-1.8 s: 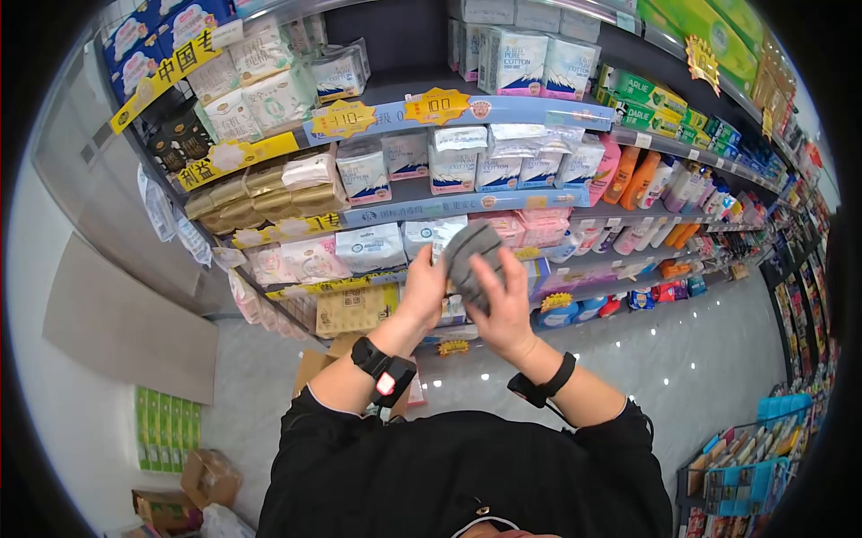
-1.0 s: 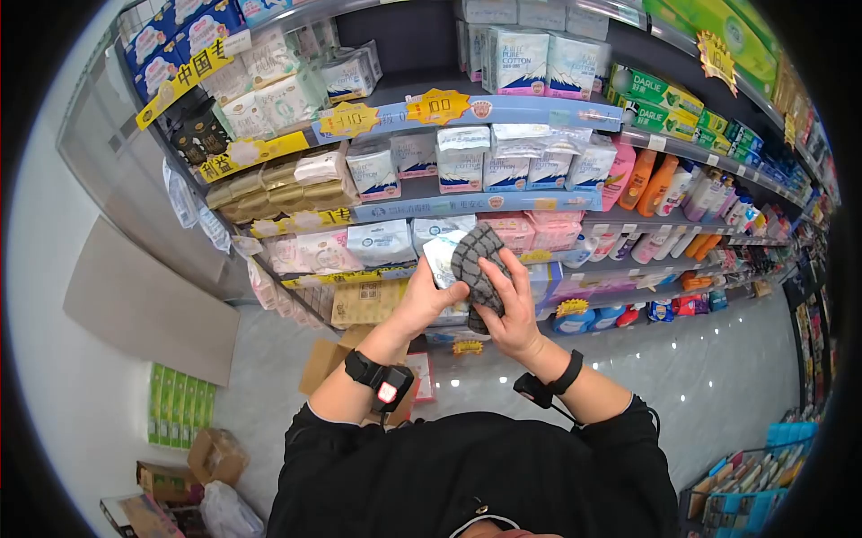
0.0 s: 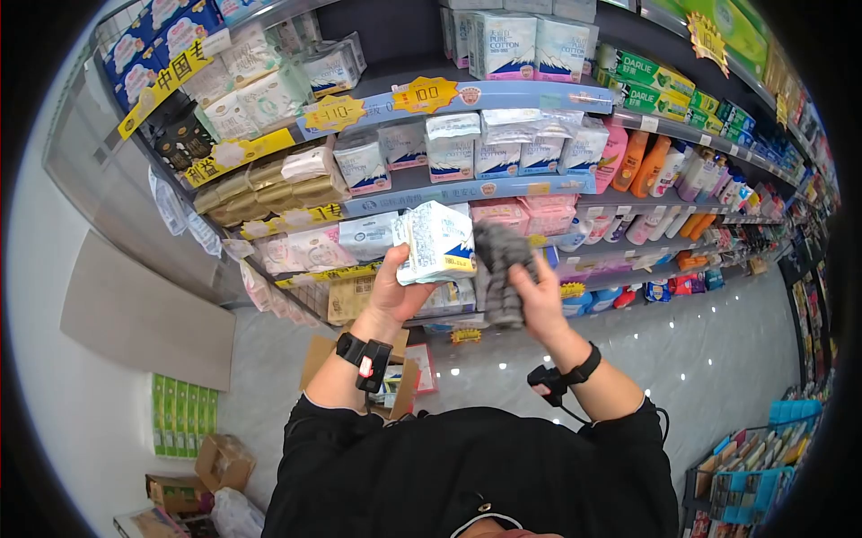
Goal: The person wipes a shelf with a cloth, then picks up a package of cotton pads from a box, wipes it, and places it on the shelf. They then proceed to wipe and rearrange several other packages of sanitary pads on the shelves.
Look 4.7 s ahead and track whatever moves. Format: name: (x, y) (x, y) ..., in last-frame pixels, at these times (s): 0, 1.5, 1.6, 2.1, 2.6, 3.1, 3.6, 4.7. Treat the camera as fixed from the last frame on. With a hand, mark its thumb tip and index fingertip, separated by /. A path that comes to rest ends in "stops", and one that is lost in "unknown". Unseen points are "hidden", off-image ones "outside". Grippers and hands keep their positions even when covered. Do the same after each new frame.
gray checked cloth: (502, 266) (450, 248) (459, 263) (490, 232) (474, 240) (434, 233) (514, 208) (510, 213)
white and blue cotton pad pack with yellow stripe: (436, 242) (423, 213) (417, 209) (442, 249) (438, 231) (356, 166) (322, 62) (327, 84)
left hand: (403, 246)/(436, 226) (388, 213)/(429, 201) (373, 204)/(416, 191) (407, 234)/(436, 226) (427, 258)/(404, 215) (346, 195)/(292, 140) (345, 67)/(304, 44) (338, 83)/(332, 66)
right hand: (511, 267)/(504, 246) (468, 278)/(439, 262) (479, 287)/(454, 270) (484, 232)/(492, 203) (466, 237)/(470, 214) (438, 253)/(437, 205) (523, 228)/(516, 189) (519, 232)/(509, 197)

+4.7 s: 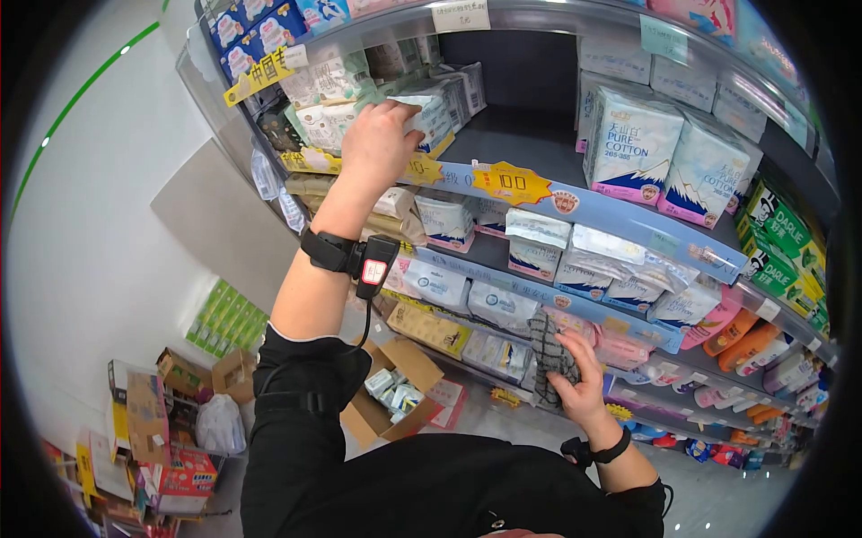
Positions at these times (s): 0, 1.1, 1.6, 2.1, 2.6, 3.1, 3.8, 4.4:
gray checked cloth: (551, 355) (506, 413) (502, 368) (498, 375) (479, 374) (506, 417) (420, 346) (405, 375)
white and blue cotton pad pack with yellow stripe: (426, 121) hidden hidden hidden hidden hidden (408, 123) (408, 123)
white and blue cotton pad pack with yellow stripe: hidden (493, 347) (479, 343) (466, 338) (454, 334) (471, 353) (389, 357) (373, 370)
left hand: (416, 136)/(415, 112) (432, 381)/(432, 377) (369, 425)/(368, 420) (383, 415)/(382, 409) (447, 353)/(442, 340) (470, 366)/(460, 351) (388, 370)/(401, 345) (370, 395)/(384, 344)
right hand: (550, 378)/(559, 338) (500, 412)/(521, 381) (493, 369)/(513, 344) (493, 375)/(509, 348) (475, 372)/(490, 341) (503, 418)/(511, 403) (423, 352)/(427, 329) (404, 379)/(415, 357)

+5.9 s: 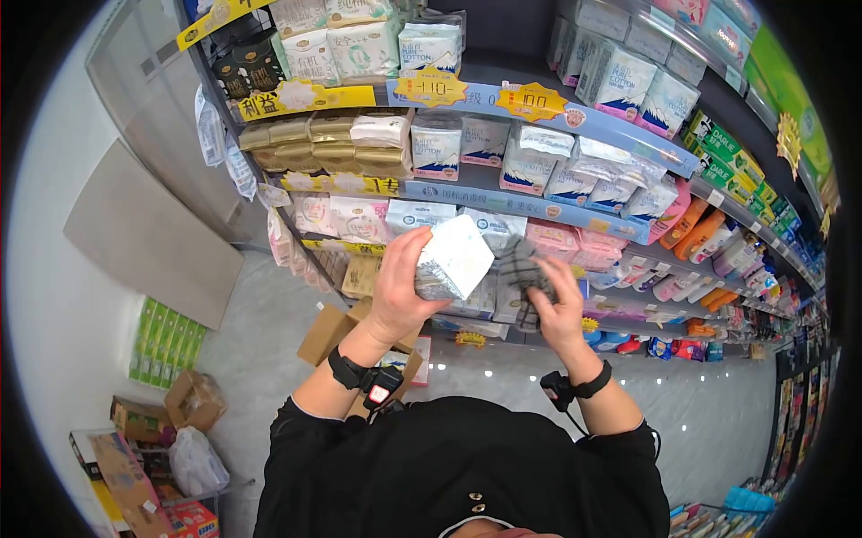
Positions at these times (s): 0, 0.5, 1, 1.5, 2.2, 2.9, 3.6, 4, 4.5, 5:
gray checked cloth: (523, 276) (513, 272) (497, 324) (499, 263) (427, 234) (328, 296) (314, 289) (316, 286) (323, 296) (322, 288)
white and blue cotton pad pack with yellow stripe: (453, 260) (469, 275) (485, 285) (463, 274) (417, 289) (292, 301) (282, 300) (286, 299) (289, 306) (280, 297)
left hand: (447, 291)/(428, 233) (463, 309)/(454, 251) (486, 315)/(460, 253) (468, 310)/(448, 239) (382, 286)/(412, 243) (248, 296)/(286, 274) (245, 300)/(282, 277) (250, 299)/(287, 275) (250, 306)/(287, 281) (237, 291)/(277, 267)
right hand: (526, 296)/(529, 264) (508, 282)/(519, 254) (516, 270)/(485, 269) (497, 261)/(486, 245) (442, 278)/(433, 233) (371, 62)/(391, 35) (359, 14)/outside (361, 22)/outside (362, 27)/outside (446, 24)/(454, 14)

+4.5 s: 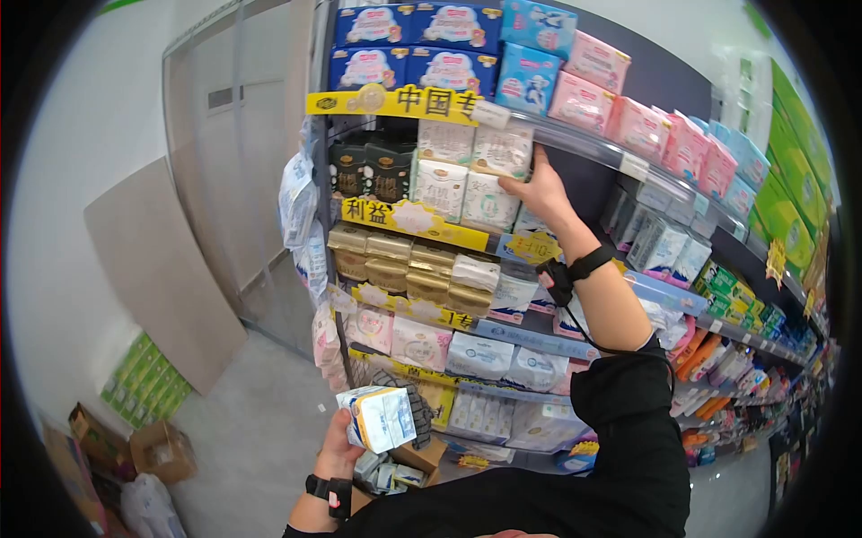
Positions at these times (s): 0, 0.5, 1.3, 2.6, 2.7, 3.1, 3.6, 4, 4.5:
gray checked cloth: (419, 414) (418, 407) (413, 406) (408, 406) (406, 405) (400, 404) (392, 403) (391, 405) (397, 410)
white and blue cotton pad pack with yellow stripe: (380, 418) (377, 409) (375, 413) (371, 412) (368, 411) (361, 413) (355, 415) (355, 415) (362, 418)
left hand: (341, 412)/(373, 393) (340, 397)/(371, 378) (339, 412)/(359, 389) (334, 410)/(353, 389) (330, 410)/(350, 389) (321, 411)/(343, 391) (317, 416)/(338, 393) (316, 414)/(338, 396) (323, 416)/(344, 397)
right hand: (502, 181)/(528, 149) (566, 200)/(568, 189) (518, 146)/(518, 139) (524, 159)/(522, 156) (524, 143)/(519, 143) (525, 147)/(524, 135) (531, 136)/(529, 125) (524, 156)/(516, 149) (526, 153)/(519, 148)

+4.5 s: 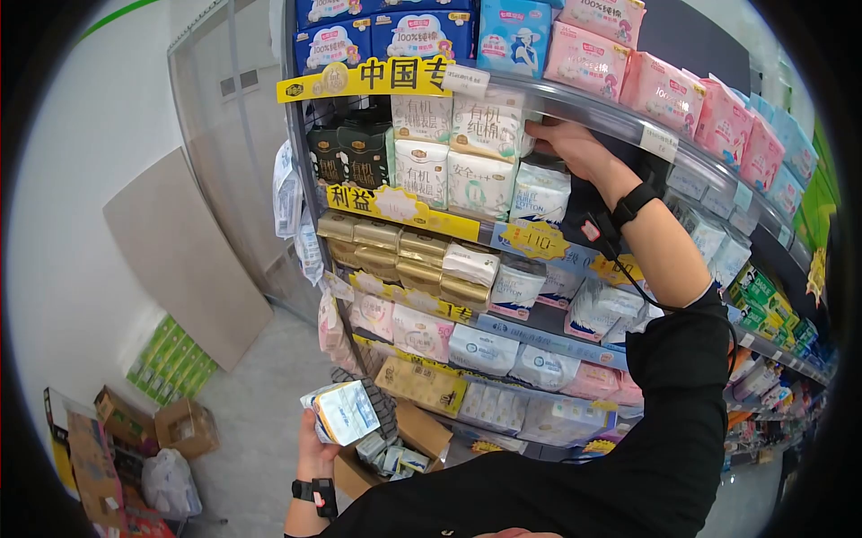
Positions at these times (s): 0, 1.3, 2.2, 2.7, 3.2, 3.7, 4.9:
gray checked cloth: (380, 408) (367, 408) (331, 417) (325, 420) (332, 421) (329, 422) (400, 409)
white and blue cotton pad pack with yellow stripe: (343, 413) (336, 421) (307, 433) (300, 434) (305, 433) (301, 433) (365, 414)
left hand: (301, 410)/(329, 390) (297, 421)/(328, 398) (272, 433)/(300, 411) (267, 434)/(296, 412) (272, 432)/(300, 411) (267, 432)/(296, 411) (326, 402)/(363, 391)
right hand: (522, 125)/(517, 119) (489, 173)/(483, 163) (359, 169)/(344, 131) (357, 177)/(341, 132) (355, 190)/(351, 168) (335, 216)/(324, 200) (491, 437)/(488, 424)

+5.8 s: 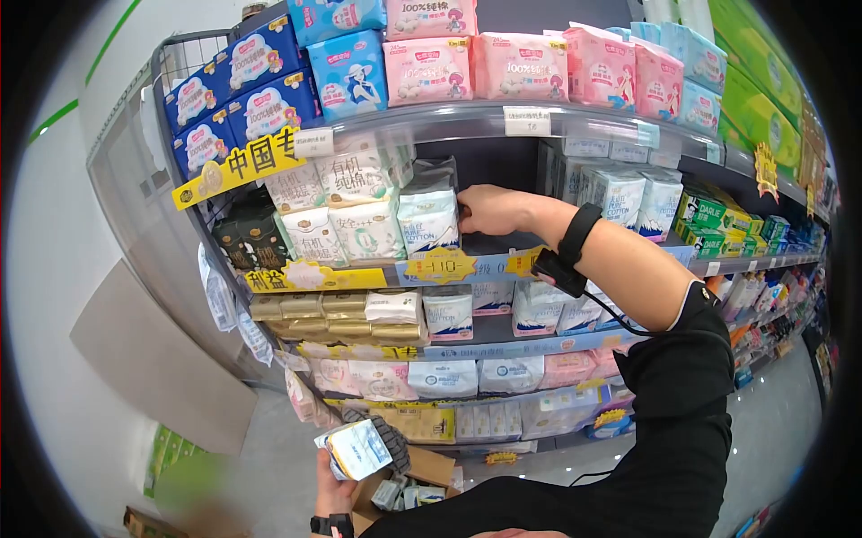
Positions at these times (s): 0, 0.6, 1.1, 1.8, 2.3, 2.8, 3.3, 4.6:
gray checked cloth: (392, 440) (394, 439) (473, 458) (524, 489) (594, 500) (628, 468) (566, 443) (347, 432)
white and blue cotton pad pack with yellow stripe: (356, 449) (359, 449) (427, 469) (499, 503) (544, 495) (588, 483) (580, 503) (360, 473)
left hand: (317, 451)/(344, 429) (320, 450)/(343, 430) (392, 462)/(425, 440) (524, 520)/(521, 477) (590, 510)/(577, 470) (600, 489)/(573, 459) (575, 529)/(560, 464) (333, 476)/(333, 449)
right hand: (458, 231)/(462, 218) (482, 267)/(467, 247) (463, 432)/(451, 422) (522, 514)/(527, 467) (591, 516)/(607, 474) (621, 490)/(642, 433) (590, 445)/(565, 422) (401, 145)/(404, 143)

